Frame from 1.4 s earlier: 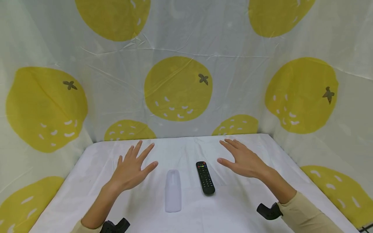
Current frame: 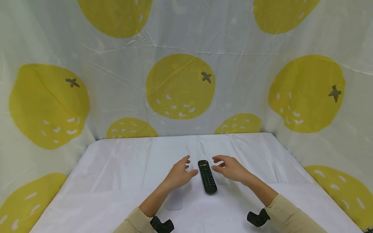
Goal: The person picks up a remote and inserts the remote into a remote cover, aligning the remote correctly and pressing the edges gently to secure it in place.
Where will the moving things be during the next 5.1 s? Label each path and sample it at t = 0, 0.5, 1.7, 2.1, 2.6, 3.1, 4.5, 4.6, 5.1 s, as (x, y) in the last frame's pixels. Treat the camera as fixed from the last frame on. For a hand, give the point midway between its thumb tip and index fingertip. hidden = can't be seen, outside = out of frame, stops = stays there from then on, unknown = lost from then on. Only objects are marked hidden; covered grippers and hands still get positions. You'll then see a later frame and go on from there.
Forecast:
black remote control: (207, 177) (207, 177) (207, 174) (207, 168) (204, 160) (196, 157) (190, 157) stops
left hand: (197, 164) (202, 170) (207, 170) (207, 163) (203, 155) (194, 152) (190, 157) stops
right hand: (216, 164) (214, 168) (213, 169) (214, 163) (210, 155) (202, 152) (196, 157) stops

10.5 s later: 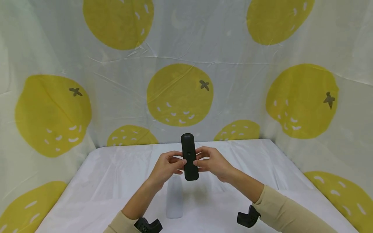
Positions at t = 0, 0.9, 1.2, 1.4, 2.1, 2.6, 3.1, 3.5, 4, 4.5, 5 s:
black remote control: (189, 157) (187, 156) (185, 155) (185, 155) (184, 155) (184, 157) (183, 160) (181, 163) (181, 166) stops
left hand: (190, 160) (187, 158) (185, 158) (184, 158) (175, 162) (171, 172) (173, 182) stops
right hand: (197, 161) (192, 158) (190, 158) (189, 158) (189, 158) (188, 160) (188, 163) (185, 165) (185, 168) stops

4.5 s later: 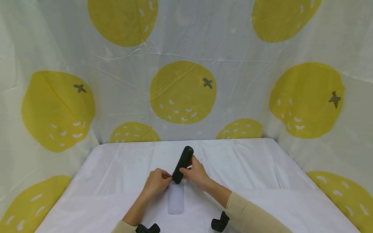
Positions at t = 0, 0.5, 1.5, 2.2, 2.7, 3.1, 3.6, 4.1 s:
black remote control: (183, 164) (184, 165) (184, 167) (184, 160) (184, 149) (187, 140) (189, 136) (189, 137)
translucent white remote cover: (175, 193) (176, 192) (176, 193) (176, 188) (178, 179) (181, 172) (184, 170) (184, 170)
left hand: (175, 180) (175, 179) (175, 179) (176, 169) (177, 159) (178, 151) (181, 149) (181, 149)
right hand: (186, 166) (186, 167) (185, 171) (185, 163) (186, 152) (193, 154) (191, 161) (194, 160)

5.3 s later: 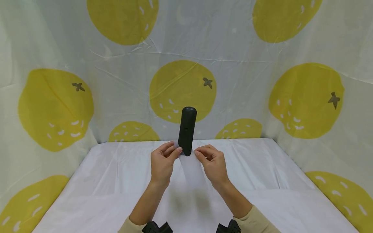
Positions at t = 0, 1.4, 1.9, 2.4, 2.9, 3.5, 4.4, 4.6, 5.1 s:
black remote control: (187, 132) (197, 139) (193, 142) (192, 142) (186, 137) (187, 137) (193, 142) (192, 142) (190, 144)
translucent white remote cover: (191, 166) (189, 172) (187, 171) (185, 171) (180, 169) (186, 169) (185, 172) stops
left hand: (182, 146) (186, 151) (187, 152) (186, 151) (180, 146) (183, 148) (186, 150) stops
right hand: (198, 153) (199, 147) (198, 150) (197, 150) (191, 161) (196, 157) (197, 151) stops

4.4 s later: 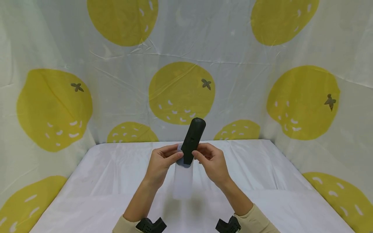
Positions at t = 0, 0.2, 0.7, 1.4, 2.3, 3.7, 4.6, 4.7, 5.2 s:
right hand: (196, 151) (196, 151) (195, 153) (193, 159) (195, 157) (196, 148) (194, 153) (195, 153) (196, 150)

